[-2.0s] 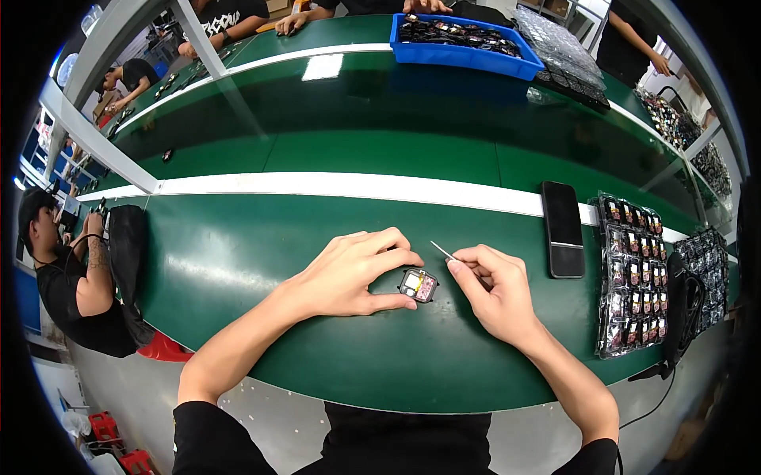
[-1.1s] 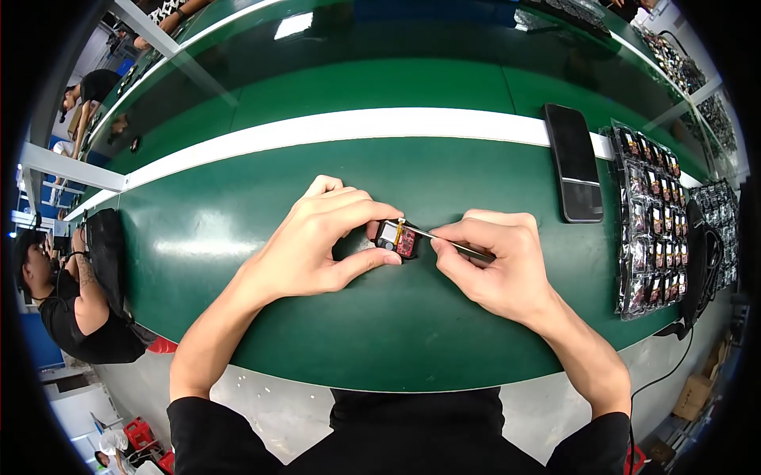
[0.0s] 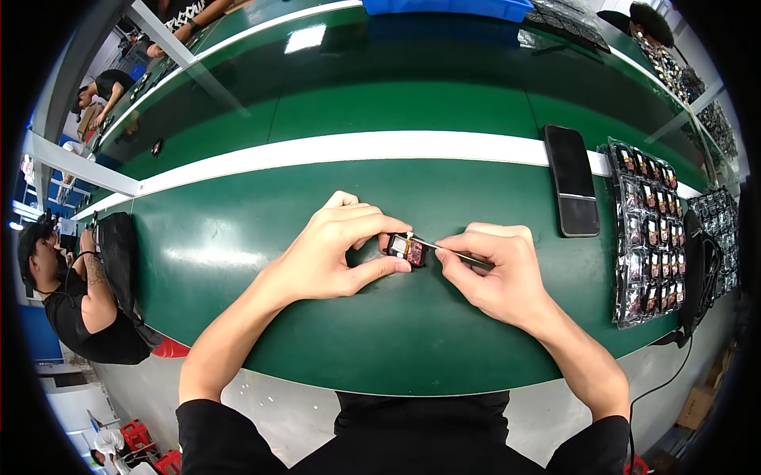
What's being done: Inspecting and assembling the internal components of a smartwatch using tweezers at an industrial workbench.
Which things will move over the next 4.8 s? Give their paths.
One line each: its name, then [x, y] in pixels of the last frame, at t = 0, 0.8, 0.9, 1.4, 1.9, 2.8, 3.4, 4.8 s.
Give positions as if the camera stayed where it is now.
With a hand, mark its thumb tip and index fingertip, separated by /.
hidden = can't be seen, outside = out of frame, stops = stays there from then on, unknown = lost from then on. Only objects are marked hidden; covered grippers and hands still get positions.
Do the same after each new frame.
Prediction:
metal tweezers: [453, 253] [446, 251] [446, 256] [452, 260] [453, 262] [451, 267] [461, 257] [560, 240]
open black smartwatch case: [405, 249] [409, 246] [408, 250] [407, 258] [405, 260] [404, 266] [405, 263] [536, 232]
left hand: [400, 274]/[408, 236] [407, 270]/[410, 237] [407, 271]/[406, 241] [400, 279]/[406, 248] [392, 285]/[405, 244] [397, 286]/[407, 256] [396, 291]/[409, 249] [269, 140]/[261, 119]
right hand: [443, 256]/[437, 247] [445, 259]/[439, 244] [446, 258]/[440, 243] [448, 262]/[441, 249] [448, 262]/[440, 251] [443, 267]/[436, 258] [452, 263]/[446, 251] [531, 256]/[552, 218]

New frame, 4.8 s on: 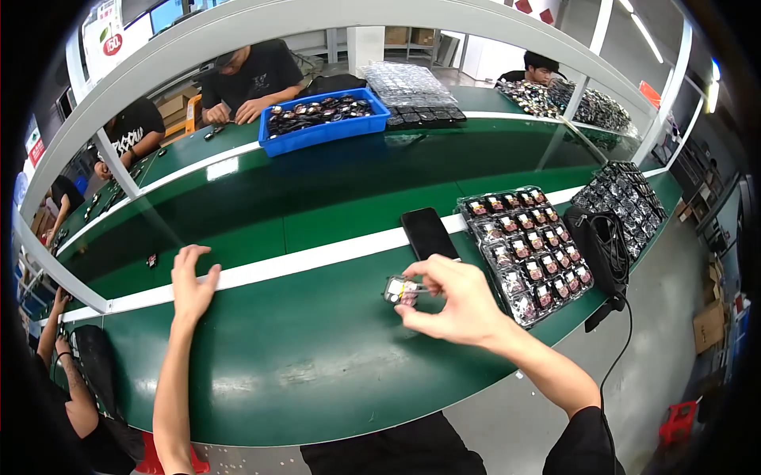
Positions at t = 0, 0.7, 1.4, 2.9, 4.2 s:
metal tweezers: [423, 290] [516, 222] [350, 306] [347, 333] [348, 335]
open black smartwatch case: [402, 291] [491, 232] stops
open black smartwatch case: [152, 259] [181, 249] [301, 327] [295, 324] [294, 331]
left hand: [213, 270]/[205, 253] [180, 258]/[174, 240] [322, 351]/[316, 311] [322, 359]/[313, 327] [315, 365]/[312, 334]
right hand: [405, 308]/[412, 278] [492, 229]/[506, 220] [343, 310]/[339, 304] [344, 337]/[337, 327] [344, 338]/[338, 333]

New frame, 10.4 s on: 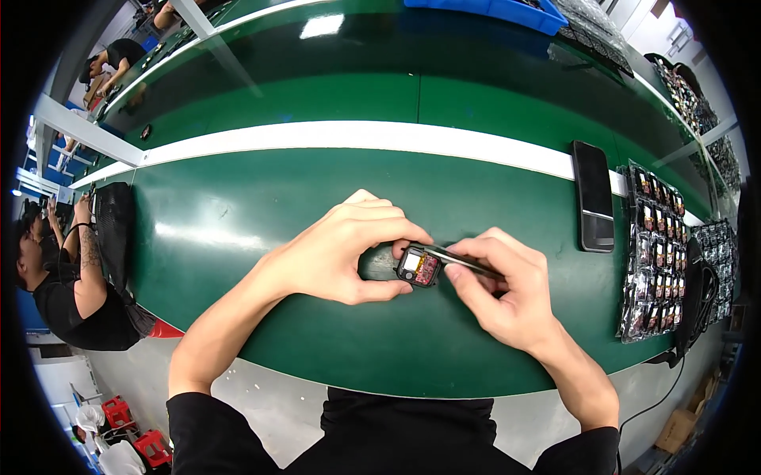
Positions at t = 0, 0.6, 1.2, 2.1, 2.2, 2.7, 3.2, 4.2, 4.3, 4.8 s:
metal tweezers: [464, 262] [449, 278] [654, 263] [478, 245] [472, 251] [482, 255] [469, 247] [476, 235] [474, 241] [470, 268]
open black smartwatch case: [417, 266] [428, 275] [649, 250] stops
open black smartwatch case: [146, 132] [146, 132] [146, 132] [146, 132] [146, 132] [161, 123] [171, 117] [446, 254] [441, 254] [429, 251]
left hand: [403, 288]/[429, 244] [393, 295]/[428, 243] [394, 286]/[413, 253] [409, 231]/[409, 217] [331, 149]/[328, 139] [186, 121]/[166, 130] [195, 115]/[180, 107] [426, 276]/[438, 232] [425, 281]/[436, 235] [413, 285]/[430, 237]
right hand: [450, 272]/[454, 250] [430, 293]/[445, 256] [637, 256]/[655, 257] [480, 251]/[492, 250] [468, 256]/[481, 254] [471, 255]/[488, 255] [460, 250]/[479, 252] [479, 237]/[480, 241] [472, 245]/[476, 244] [461, 267]/[461, 266]

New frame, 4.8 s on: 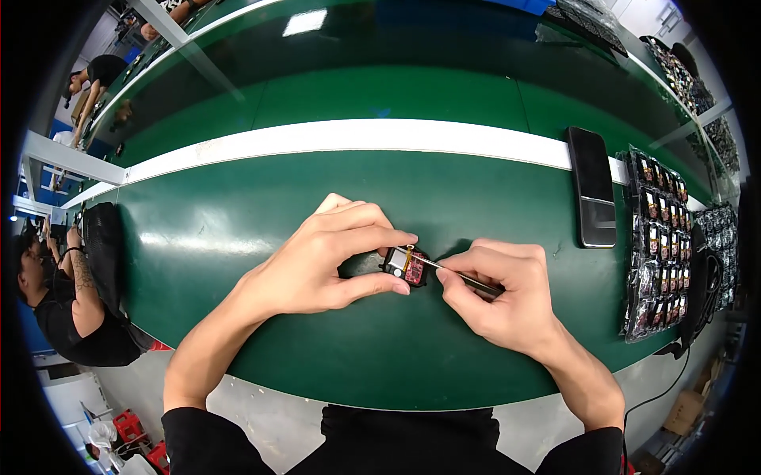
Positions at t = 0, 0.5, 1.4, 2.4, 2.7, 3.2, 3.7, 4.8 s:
metal tweezers: [457, 275] [459, 271] [445, 263] [453, 276] [454, 276] [454, 278] [453, 283] [478, 282]
open black smartwatch case: [405, 266] [406, 264] [402, 262] [398, 273] [399, 272] [400, 273] [401, 274] [485, 296]
left hand: [397, 296]/[413, 244] [400, 294]/[411, 240] [399, 290]/[407, 241] [391, 298]/[405, 252] [392, 296]/[401, 258] [391, 300]/[400, 256] [391, 300]/[400, 256] [374, 295]/[401, 248]
right hand: [447, 276]/[447, 274] [452, 273]/[450, 268] [448, 269]/[443, 255] [447, 277]/[443, 268] [447, 276]/[442, 267] [447, 278]/[442, 269] [448, 281]/[442, 271] [452, 298]/[466, 255]

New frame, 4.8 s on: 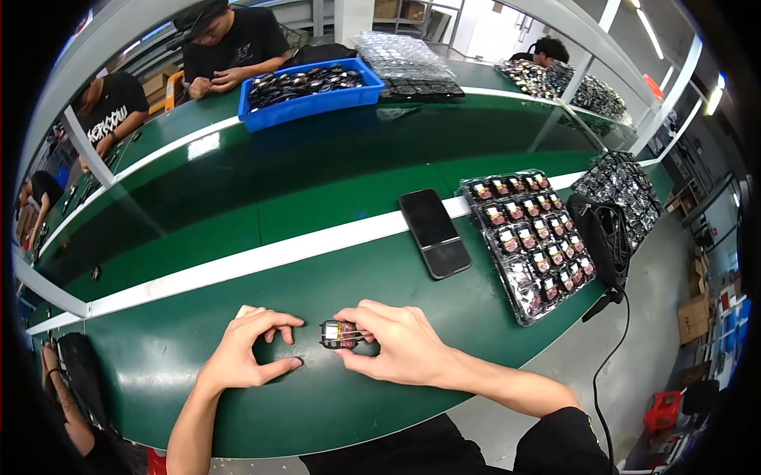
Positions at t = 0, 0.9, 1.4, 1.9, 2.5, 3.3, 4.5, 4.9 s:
metal tweezers: [359, 334] [510, 279] [338, 314] [335, 323] [338, 318] [336, 313] [330, 320] [328, 324]
open black smartwatch case: [339, 335] [517, 272] stops
open black smartwatch case: [96, 273] [96, 273] [96, 273] [96, 273] [118, 261] [126, 258] [279, 332] [279, 330]
left hand: [296, 367]/[300, 328] [287, 361]/[283, 349] unknown
right hand: [346, 351]/[342, 318] [490, 278]/[500, 264] [329, 322]/[328, 308] [324, 329]/[319, 317] [329, 318]/[329, 309] [324, 316]/[325, 310] [326, 322]/[326, 319] [326, 326]/[326, 326]

